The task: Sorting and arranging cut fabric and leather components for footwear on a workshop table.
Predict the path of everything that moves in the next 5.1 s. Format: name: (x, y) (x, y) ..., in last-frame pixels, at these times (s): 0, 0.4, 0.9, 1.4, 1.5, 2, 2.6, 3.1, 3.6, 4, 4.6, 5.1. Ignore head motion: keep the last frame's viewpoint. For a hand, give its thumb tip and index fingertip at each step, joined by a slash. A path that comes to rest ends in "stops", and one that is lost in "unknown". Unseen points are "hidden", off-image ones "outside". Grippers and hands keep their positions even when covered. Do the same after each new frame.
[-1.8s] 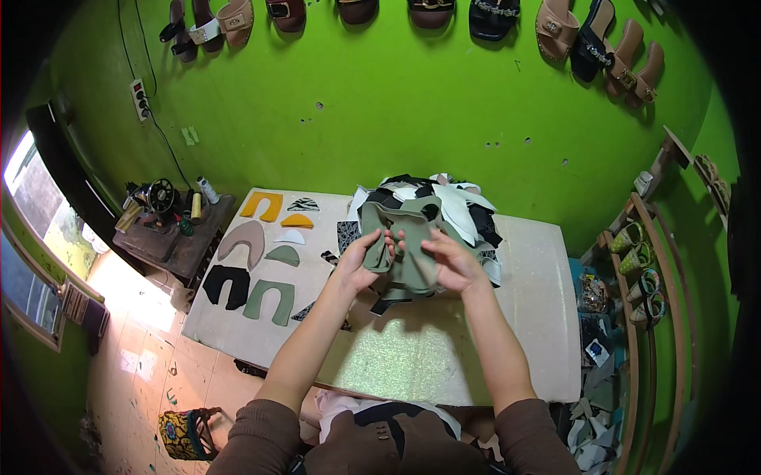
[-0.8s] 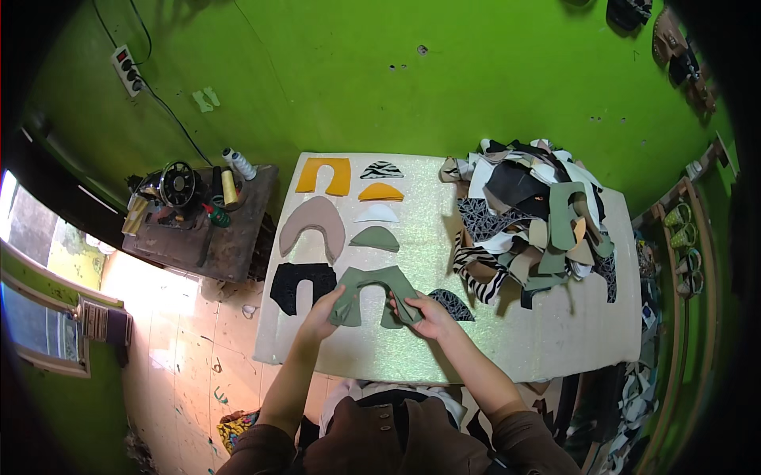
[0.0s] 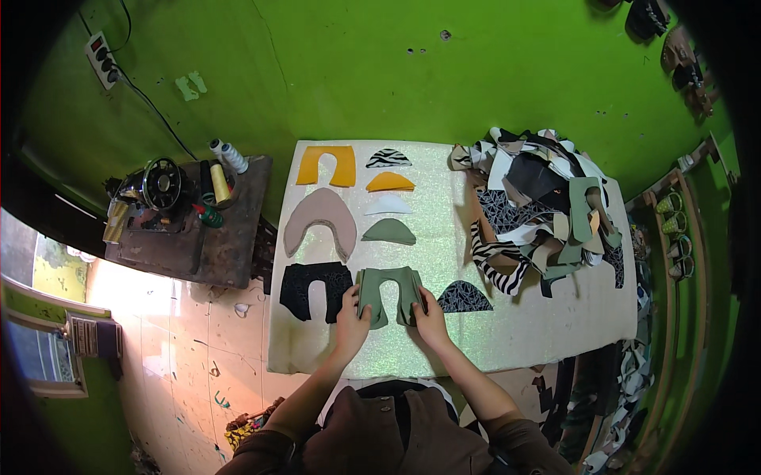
left hand: (369, 306)/(357, 287) (375, 294)/(368, 271) (374, 286)/(371, 278) (379, 289)/(375, 285) (378, 291)/(375, 285) (375, 274)/(372, 265) (387, 296)/(384, 271) (386, 300)/(384, 274) (384, 288)/(386, 271) (383, 291)/(381, 270) (389, 322)/(380, 296) (383, 288)/(371, 262)
right hand: (414, 303)/(418, 287) (420, 295)/(420, 282) (396, 282)/(395, 273) (401, 290)/(400, 282) (407, 293)/(407, 284) (409, 285)/(411, 278) (396, 295)/(403, 273) (389, 301)/(396, 275) (398, 291)/(395, 270) (396, 290)/(399, 268) (391, 314)/(401, 288) (400, 291)/(406, 268)

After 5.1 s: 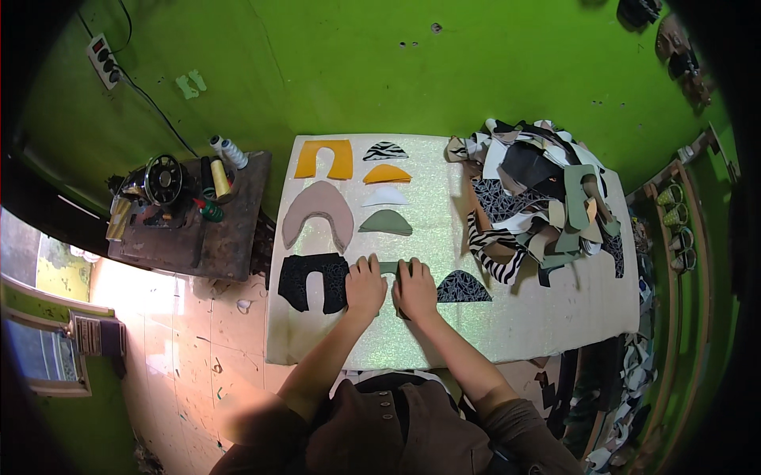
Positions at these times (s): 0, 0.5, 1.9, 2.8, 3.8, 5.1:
green U-shaped leather pieces: (389, 268) (389, 284) stops
green U-shaped leather piece: (575, 190) (575, 190) (577, 179) (562, 169) (627, 194) (409, 207)
left hand: (381, 279)/(369, 254) (384, 302)/(370, 278) (571, 172)/(552, 154) (530, 123)/(530, 129) (593, 160)/(587, 160) (367, 205)/(373, 204)
right hand: (398, 282)/(403, 259) (397, 299)/(408, 274) (584, 176)/(584, 167) (563, 192)/(559, 185) (596, 157)/(588, 150) (426, 210)/(416, 202)

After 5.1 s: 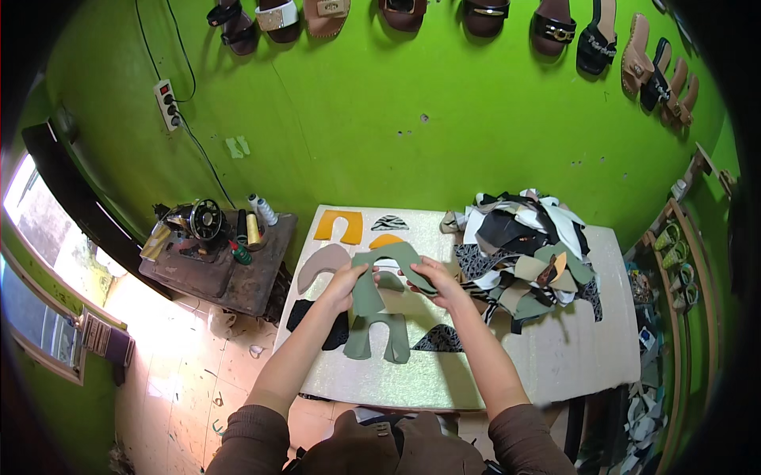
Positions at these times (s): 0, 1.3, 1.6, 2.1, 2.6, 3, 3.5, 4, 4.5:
green U-shaped leather piece: (386, 258) (364, 311) (368, 310) (399, 346) stops
green U-shaped leather piece: hidden hidden hidden hidden hidden (534, 256) (542, 238) (547, 212) (551, 190)
left hand: (366, 262)/(372, 262) (376, 327)/(367, 303) (381, 338)/(375, 314) (380, 331)/(377, 309) (505, 246)/(514, 220) (531, 247)/(530, 233) (541, 233)/(535, 225) (532, 203)/(526, 203) (527, 188)/(526, 196)
right hand: (412, 268)/(406, 262) (396, 334)/(403, 314) (385, 337)/(394, 316) (386, 333)/(394, 315) (539, 243)/(535, 228) (542, 246)/(539, 239) (551, 228)/(550, 223) (563, 216)/(561, 209) (575, 193)/(568, 194)

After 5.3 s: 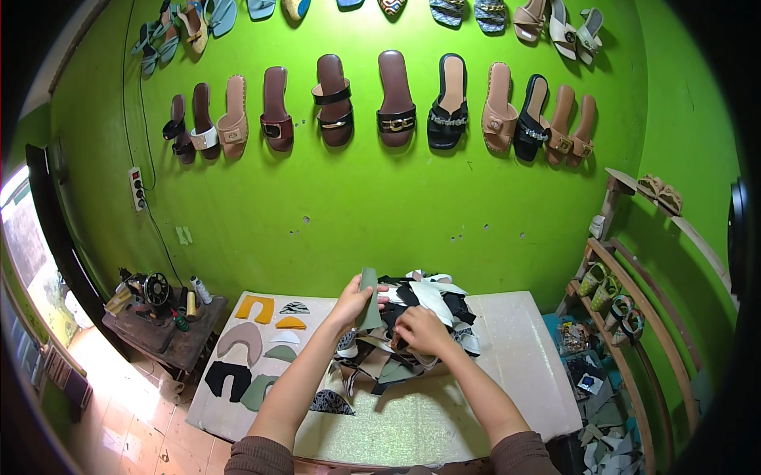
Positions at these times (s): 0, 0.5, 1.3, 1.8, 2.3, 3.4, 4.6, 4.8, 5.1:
green U-shaped leather piece: (370, 297) (368, 302) (371, 290) (371, 290) (374, 293) (379, 305) (312, 274) (290, 290) (275, 333)
green U-shaped leather piece: hidden hidden (408, 283) (404, 263) (400, 265) (384, 301) (323, 274) (303, 290) (290, 332)
left hand: (371, 284)/(372, 275) (371, 291)/(369, 283) (377, 277)/(375, 271) (378, 272)/(373, 270) (382, 274)/(381, 275) (368, 268)/(393, 280) (298, 269)/(306, 275) (277, 286)/(288, 290) (262, 333)/(277, 333)
right hand: (399, 330)/(401, 324) (421, 343)/(420, 328) (418, 252)/(418, 249) (416, 236)/(413, 230) (416, 253)/(406, 243) (405, 299)/(399, 295) (339, 295)/(322, 291) (327, 295)/(303, 295) (306, 332)/(295, 332)

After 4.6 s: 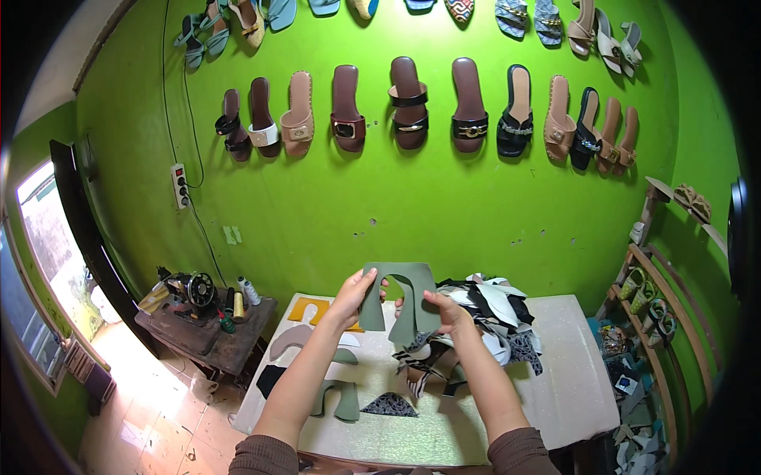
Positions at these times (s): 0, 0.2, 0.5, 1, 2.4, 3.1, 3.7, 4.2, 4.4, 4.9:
green U-shaped leather piece: (398, 275) (369, 292) (342, 336) (337, 386) (310, 401) (310, 401) hidden hidden hidden hidden
green U-shaped leather piece: (402, 275) (372, 292) (346, 333) (338, 384) (328, 377) stops
left hand: (376, 271)/(383, 277) (346, 288)/(358, 292) (324, 336)/(339, 336) (324, 389)/(332, 384) (324, 388)/(324, 388) (328, 382)/(328, 376) (320, 387)/(317, 378) (334, 399)/(332, 378) (339, 399)/(340, 380) (337, 404)/(337, 383)
right hand: (420, 297)/(399, 293) (403, 297)/(377, 297) (371, 335)/(358, 334) (361, 395)/(355, 388) (358, 390)/(358, 391) (357, 411)/(363, 407) (359, 410)/(362, 408) (350, 406)/(363, 387) (342, 401)/(345, 380) (341, 403)/(345, 385)

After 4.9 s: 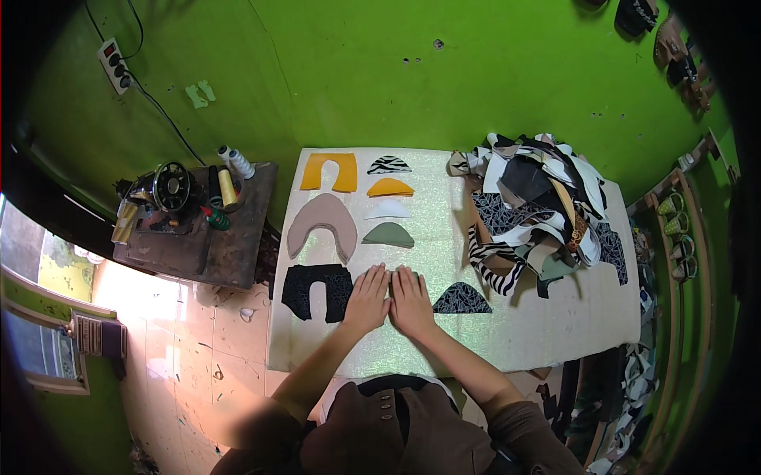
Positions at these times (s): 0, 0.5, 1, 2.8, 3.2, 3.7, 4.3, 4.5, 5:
zebra-print U-shaped piece: (495, 261) (495, 261) (495, 261) (543, 211) (543, 212) (531, 242) (391, 298) (356, 322) (324, 334)
right hand: (393, 299)/(397, 274) (388, 304)/(393, 278) (397, 299)/(394, 275) (539, 268)/(539, 227) (558, 243)/(550, 221) (550, 253)/(533, 246) (421, 303)/(404, 306) (381, 327)/(375, 321) (351, 351)/(353, 332)

